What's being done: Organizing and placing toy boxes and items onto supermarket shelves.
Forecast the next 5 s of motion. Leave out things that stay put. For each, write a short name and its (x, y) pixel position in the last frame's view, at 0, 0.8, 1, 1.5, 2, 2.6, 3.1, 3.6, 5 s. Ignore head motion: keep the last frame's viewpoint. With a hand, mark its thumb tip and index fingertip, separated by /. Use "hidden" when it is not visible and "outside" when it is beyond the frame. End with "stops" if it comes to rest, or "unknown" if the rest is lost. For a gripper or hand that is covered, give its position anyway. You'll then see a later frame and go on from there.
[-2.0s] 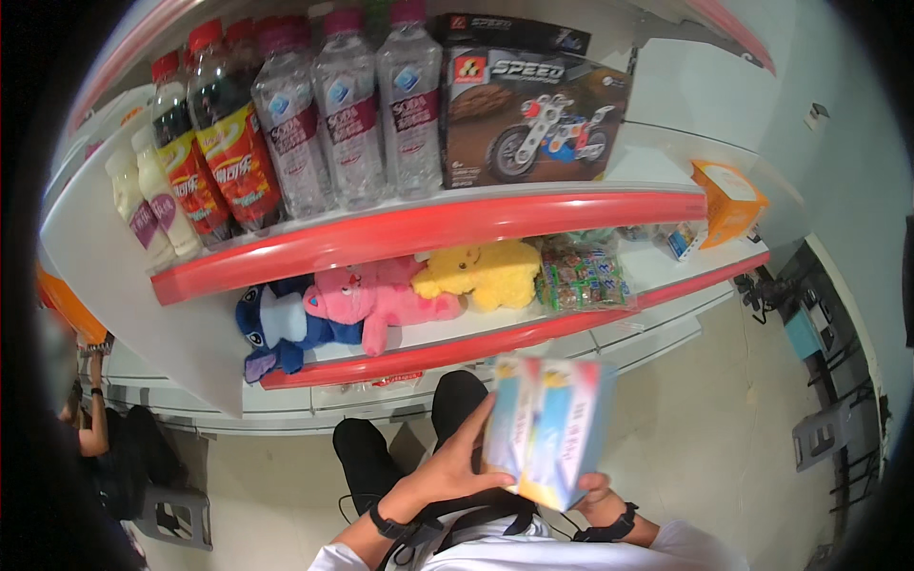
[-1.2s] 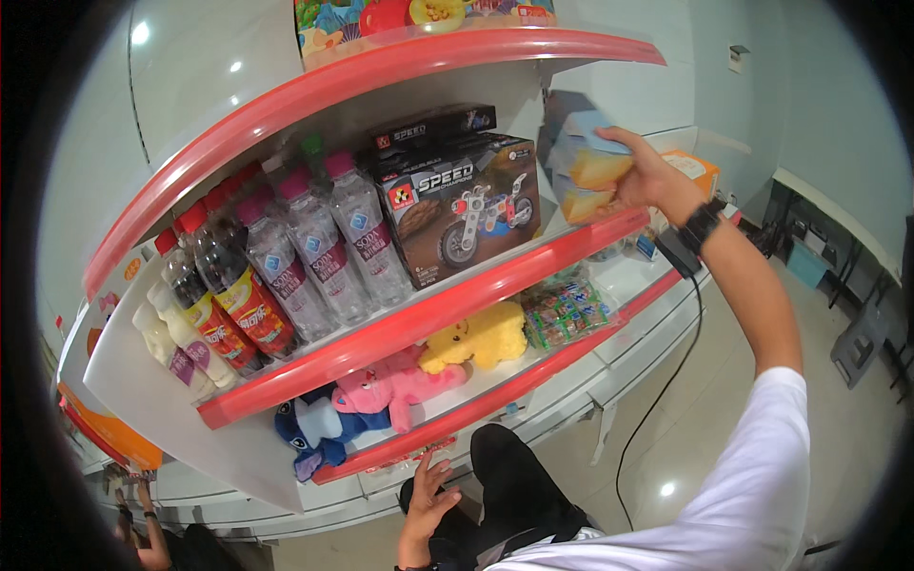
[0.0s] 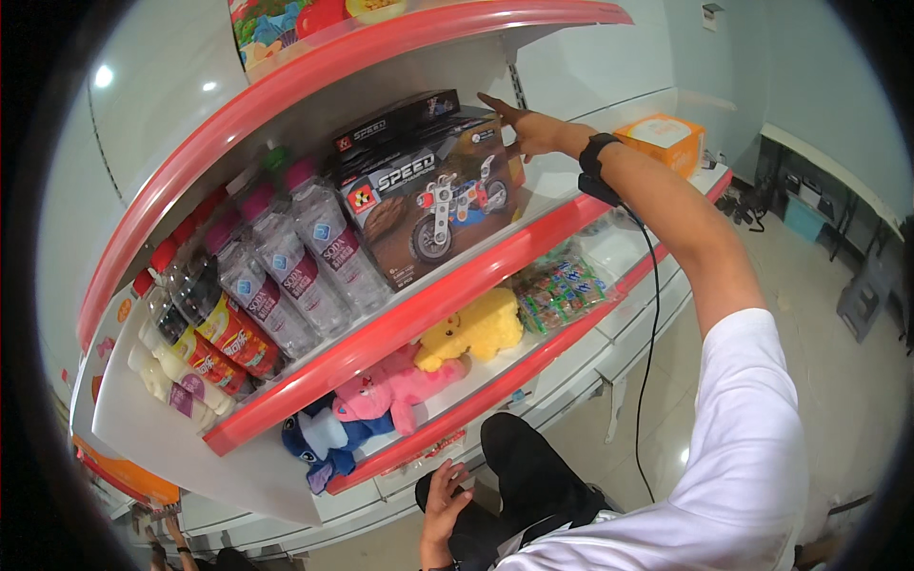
pair of blue and yellow boxes: (506, 146) (495, 149) (494, 154) (487, 131) hidden hidden hidden hidden hidden
left hand: (471, 492)/(450, 459) (475, 490)/(458, 457) (474, 489)/(457, 455) (479, 491)/(467, 461) (495, 499)/(491, 491) (533, 491)/(530, 487) (530, 486)/(527, 481) (533, 482)/(529, 478) (520, 497)/(513, 492)
right hand: (505, 155)/(484, 98) (495, 150)/(477, 111) (486, 147)/(469, 107) (493, 144)/(468, 110) (515, 463)/(513, 460) (470, 544)/(481, 533) (467, 536)/(469, 531) (471, 534)/(473, 531) (441, 548)/(445, 547)

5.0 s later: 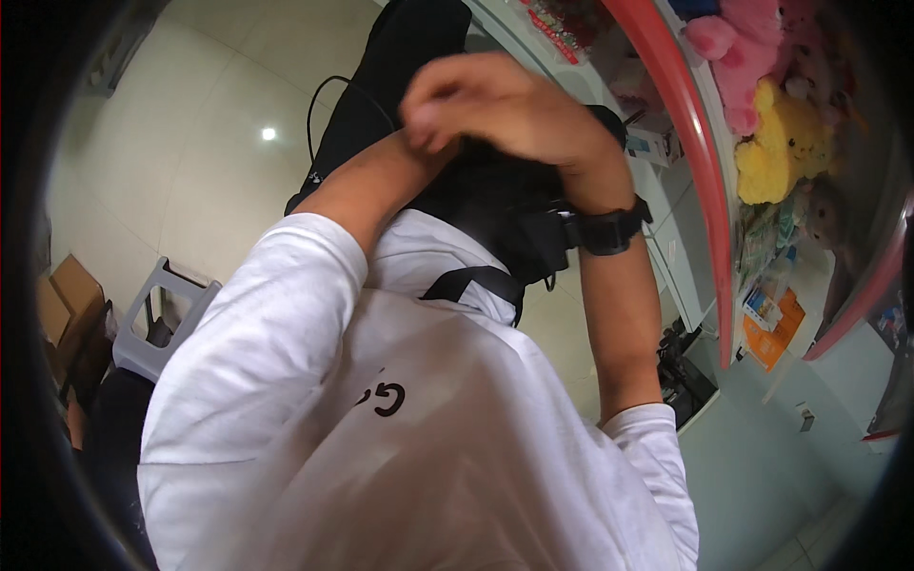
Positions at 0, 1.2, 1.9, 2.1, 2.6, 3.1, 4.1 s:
white box with maroon stripe: (651, 140) (641, 137) (715, 368) (798, 437) (863, 328) (865, 289) (907, 313)
left hand: (475, 156)/(474, 139) (509, 136)/(506, 126) (434, 140)/(438, 127) (454, 125)/(457, 122) (474, 41)/(471, 49) (443, 45)/(429, 59) (489, 60)/(487, 64)
right hand: (434, 120)/(425, 120) (648, 130)/(667, 128) (704, 368)/(737, 348) (781, 446)/(798, 440) (879, 328)/(873, 337) (864, 297)/(881, 293) (840, 353)/(844, 356)

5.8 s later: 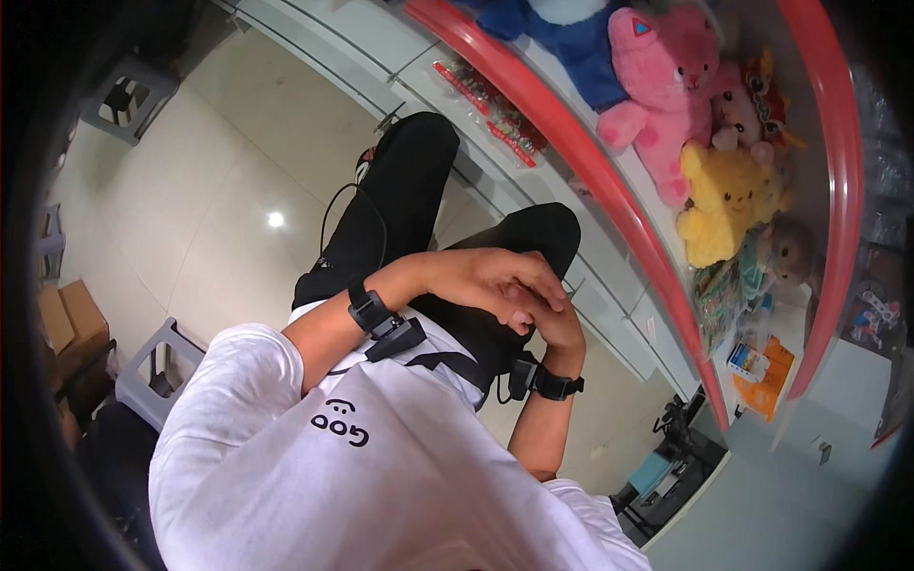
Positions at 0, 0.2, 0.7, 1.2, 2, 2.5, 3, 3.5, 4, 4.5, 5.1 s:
left hand: (524, 323)/(562, 302) (525, 306)/(560, 285) (528, 295)/(559, 280) (526, 277)/(549, 267) (506, 232)/(522, 232) stops
right hand: (507, 288)/(505, 276) (514, 271)/(514, 257) (513, 281)/(511, 262) (506, 269)/(501, 250) (483, 239)/(479, 225) stops

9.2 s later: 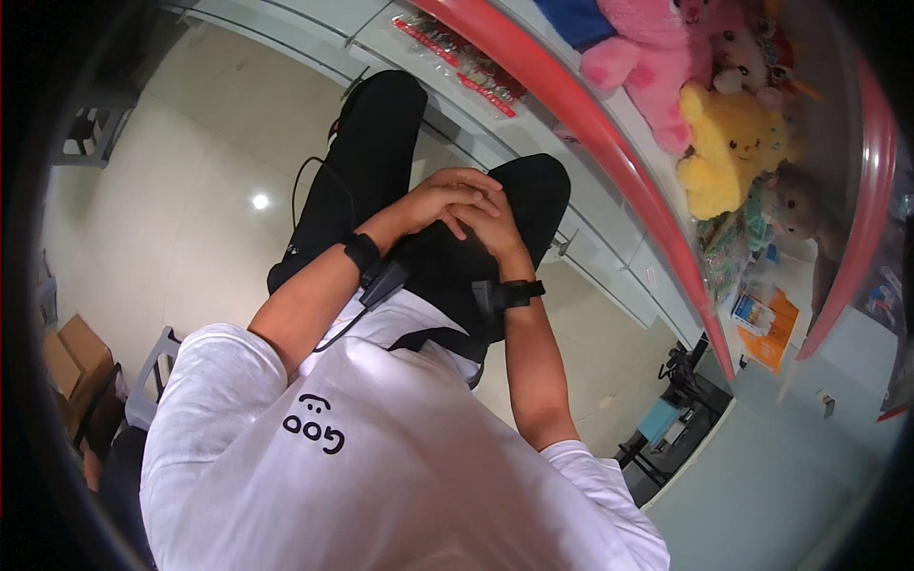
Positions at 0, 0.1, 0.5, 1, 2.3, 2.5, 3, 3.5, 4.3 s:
small pink box: (566, 133) (566, 133) (566, 133) (566, 133) (652, 395) (777, 459) (870, 392) (873, 350) hidden
left hand: (481, 189)/(499, 183) (479, 189)/(498, 185) (479, 174)/(489, 170) (481, 180)/(490, 174) (430, 203)/(438, 199) (416, 192)/(419, 191) (383, 97)/(390, 77) (362, 102)/(381, 79) (411, 120)/(421, 84)
right hand: (453, 200)/(454, 183) (452, 201)/(454, 185) (531, 157)/(548, 142) (578, 128)/(605, 121) (629, 393)/(648, 394) (725, 437)/(742, 446) (855, 312)/(859, 322) (835, 275)/(844, 264) (639, 294)/(652, 280)

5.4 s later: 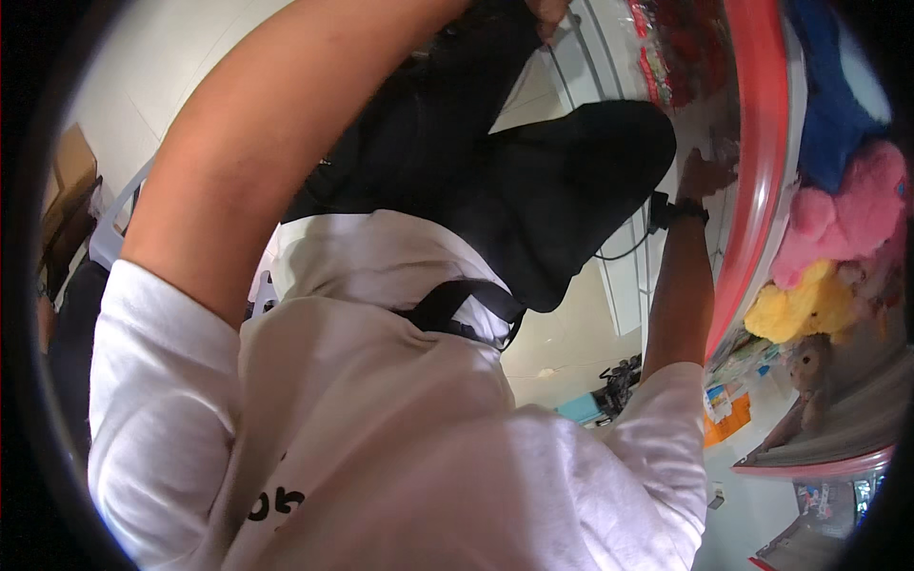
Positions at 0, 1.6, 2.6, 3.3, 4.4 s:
gray-white printed carton: hidden (663, 270) (757, 533) (787, 486) (797, 464)
left hand: (544, 30)/(550, 14) (538, 28)/(552, 2) (549, 14)/outside (549, 14)/outside (531, 39)/(537, 8)
right hand: (697, 150)/(734, 159) (631, 294)/(683, 305) (728, 531)/(751, 558) (767, 506)/(802, 502) (798, 478)/(825, 467)

